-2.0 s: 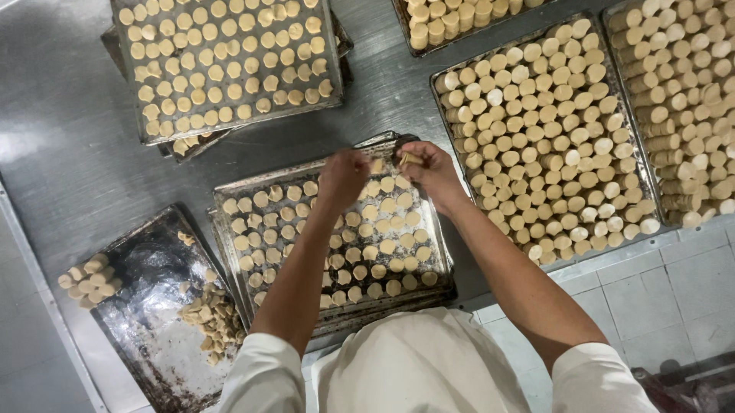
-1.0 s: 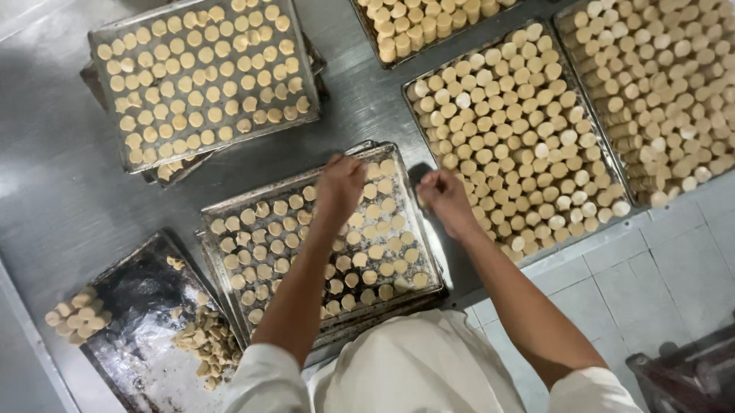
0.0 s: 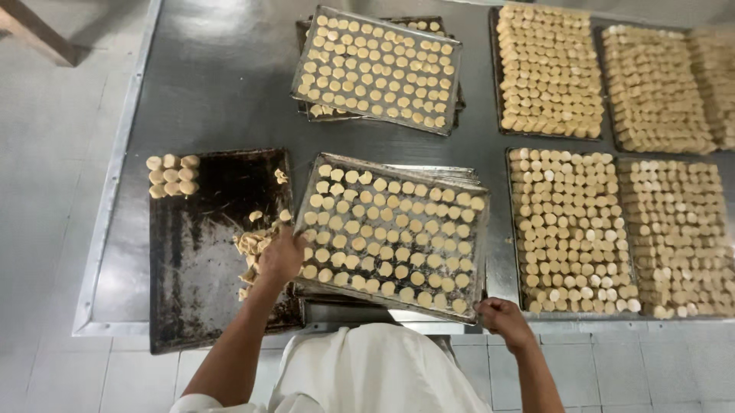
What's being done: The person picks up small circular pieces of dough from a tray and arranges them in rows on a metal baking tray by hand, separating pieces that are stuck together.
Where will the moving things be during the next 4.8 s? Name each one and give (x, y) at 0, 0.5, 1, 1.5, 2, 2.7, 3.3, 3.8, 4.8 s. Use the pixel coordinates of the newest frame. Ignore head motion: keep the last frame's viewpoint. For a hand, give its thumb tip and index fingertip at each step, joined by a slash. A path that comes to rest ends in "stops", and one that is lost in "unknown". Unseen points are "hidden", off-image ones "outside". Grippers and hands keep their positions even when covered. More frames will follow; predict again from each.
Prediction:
metal baking tray filled with dough rounds: (390, 237) (377, 224) (338, 89) (346, 61) (342, 102) stops
left hand: (303, 236)/(290, 236) (279, 256)/(284, 235) (274, 136)/(272, 118) (292, 105)/(293, 104) (334, 201)/(335, 192) (297, 241)/(298, 238) (323, 260)/(324, 261) (339, 262)/(339, 260) (344, 259)/(345, 263)
right hand: (480, 305)/(481, 310) (487, 274)/(486, 278) (469, 252)/(467, 254) (440, 185)/(447, 191) (347, 110)/(353, 107) (300, 212)/(313, 211) (359, 262)/(356, 251) (350, 264)/(348, 255) (358, 257)/(355, 251)

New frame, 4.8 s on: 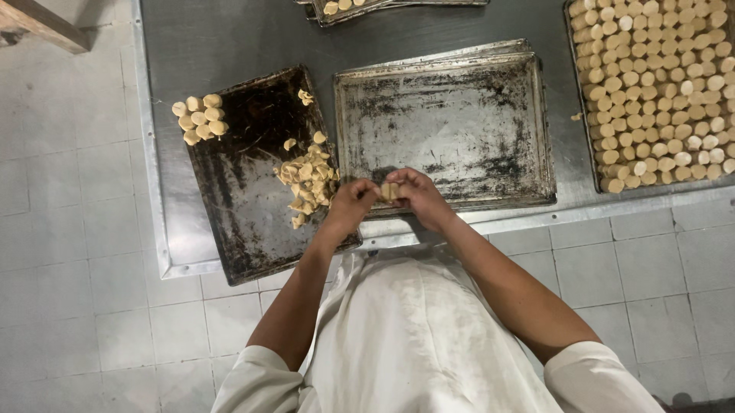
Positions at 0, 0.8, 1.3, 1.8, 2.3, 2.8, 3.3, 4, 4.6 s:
stack of dough rounds: (389, 190) (388, 200) (404, 192) (431, 191) (443, 194) (465, 197) (482, 195) (509, 196) (528, 190)
small dough round: hidden hidden (384, 196) (399, 194) (363, 205) stops
small dough round: hidden hidden hidden (430, 191) (379, 207) stops
left hand: (378, 192)/(379, 196) (373, 201)/(371, 199) (397, 195)/(393, 193) (399, 186)/(398, 185) (438, 196)/(435, 195) (460, 196)/(456, 195) (476, 193)/(471, 192) (489, 188)/(485, 186) (496, 187)/(493, 185)
right hand: (394, 188)/(389, 182) (394, 197)/(396, 199) (406, 197)/(404, 180) (433, 193)/(432, 182) (445, 196)/(445, 188) (465, 201)/(465, 190) (484, 201)/(485, 189) (513, 197)/(519, 192) (530, 188)/(527, 183)

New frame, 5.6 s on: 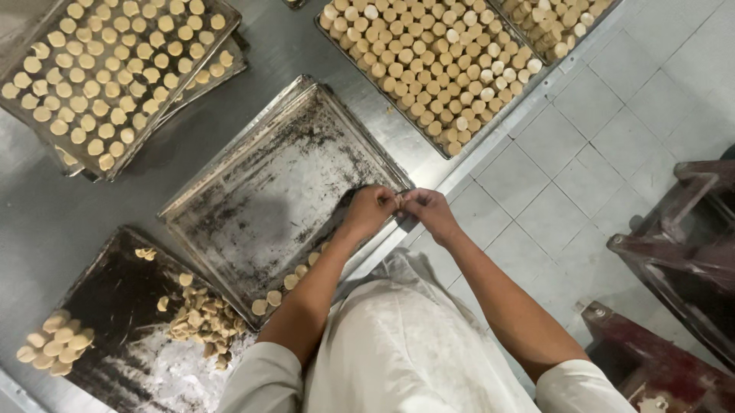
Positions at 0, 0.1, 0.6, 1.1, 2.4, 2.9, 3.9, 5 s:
bunch of stacked dough rounds: (60, 359) (60, 359) (60, 359) (60, 359) (63, 371) (69, 367) (230, 295) (260, 281)
left hand: (396, 202)/(394, 201) (393, 199)/(391, 198) (356, 195)/(358, 198) (221, 295)/(222, 293) (77, 370)/(36, 371) (79, 366)/(55, 371) (222, 323)/(189, 307) (238, 305)/(238, 306)
right hand: (406, 202)/(405, 202) (410, 197)/(411, 197) (400, 200)/(400, 193) (308, 241)/(305, 231) (259, 271)/(256, 264) (217, 314)/(215, 310) (214, 300)/(208, 299) (253, 297)/(244, 287)

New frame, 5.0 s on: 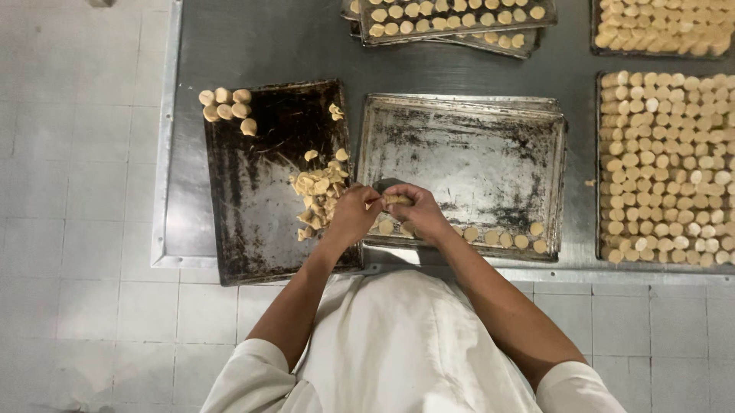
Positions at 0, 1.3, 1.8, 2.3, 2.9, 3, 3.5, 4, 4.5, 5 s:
bunch of stacked dough rounds: (396, 201) (431, 209) (448, 210) (463, 214) (478, 210) (478, 212) (491, 214) (492, 213) (520, 212) (519, 221)
left hand: (380, 201)/(377, 202) (413, 206)/(408, 205) (428, 205)/(422, 205) (443, 207)/(435, 205) (453, 203)/(448, 200) (455, 201)/(448, 199) (468, 207)/(462, 208) (464, 193)/(463, 198) (377, 188)/(377, 183) (507, 216)/(503, 216)
right hand: (389, 207)/(388, 193) (434, 209)/(440, 207) (446, 210)/(449, 212) (464, 210)/(465, 213) (478, 207)/(478, 212) (481, 208)/(482, 213) (489, 215)/(486, 218) (491, 214)/(490, 215) (514, 216)/(517, 205) (518, 226)/(521, 219)

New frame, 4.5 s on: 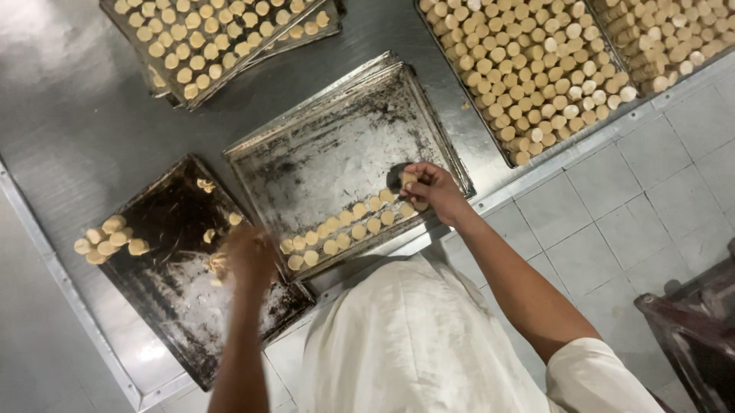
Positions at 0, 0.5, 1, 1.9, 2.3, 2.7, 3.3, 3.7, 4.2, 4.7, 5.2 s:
bunch of stacked dough rounds: (409, 179) (413, 187) (437, 181) (448, 157) (428, 164) (409, 172) (383, 179) (376, 187) (353, 193) (320, 207) hidden
left hand: (274, 234)/(273, 229) (403, 187)/(401, 189) (422, 182)/(420, 180) (434, 158)/(427, 162) (419, 166)/(412, 167) (402, 173)/(396, 174) (367, 181)/(365, 185) (367, 186)/(366, 186) (343, 195)/(341, 194) (309, 213)/(305, 213) (177, 268)/(163, 266)
right hand: (409, 184)/(407, 172) (419, 190)/(419, 181) (441, 182)/(441, 174) (450, 161)/(448, 151) (430, 166)/(427, 159) (409, 172)/(403, 165) (386, 179)/(391, 178) (376, 187)/(380, 185) (358, 190)/(360, 192) (335, 202)/(331, 200) (283, 248)/(280, 246)

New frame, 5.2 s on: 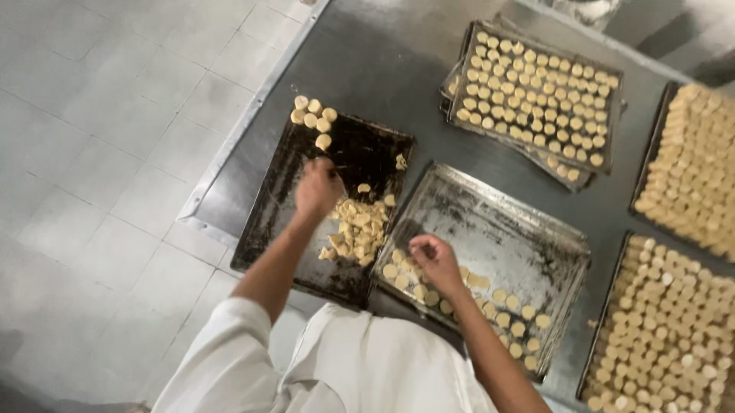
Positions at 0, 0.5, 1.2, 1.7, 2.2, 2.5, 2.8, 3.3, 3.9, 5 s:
bunch of stacked dough rounds: (323, 141) (321, 151) (346, 163) (433, 239) (448, 250) (441, 250) (432, 252) (432, 243) (433, 236) (460, 246)
left hand: (341, 180)/(334, 169) (320, 154)/(314, 138) (350, 167)/(347, 145) (429, 238)/(430, 230) (436, 238)/(436, 242) (441, 246)/(440, 247) (423, 239)/(418, 235) (430, 240)/(428, 239) (423, 227)/(419, 226) (462, 240)/(457, 239)
right hand: (413, 249)/(411, 246) (387, 252)/(386, 247) (401, 236)/(399, 230) (437, 240)/(437, 226) (457, 251)/(456, 245) (447, 253)/(447, 255) (438, 253)/(443, 251) (436, 247)/(436, 236) (441, 235)/(439, 230) (470, 248)/(469, 242)

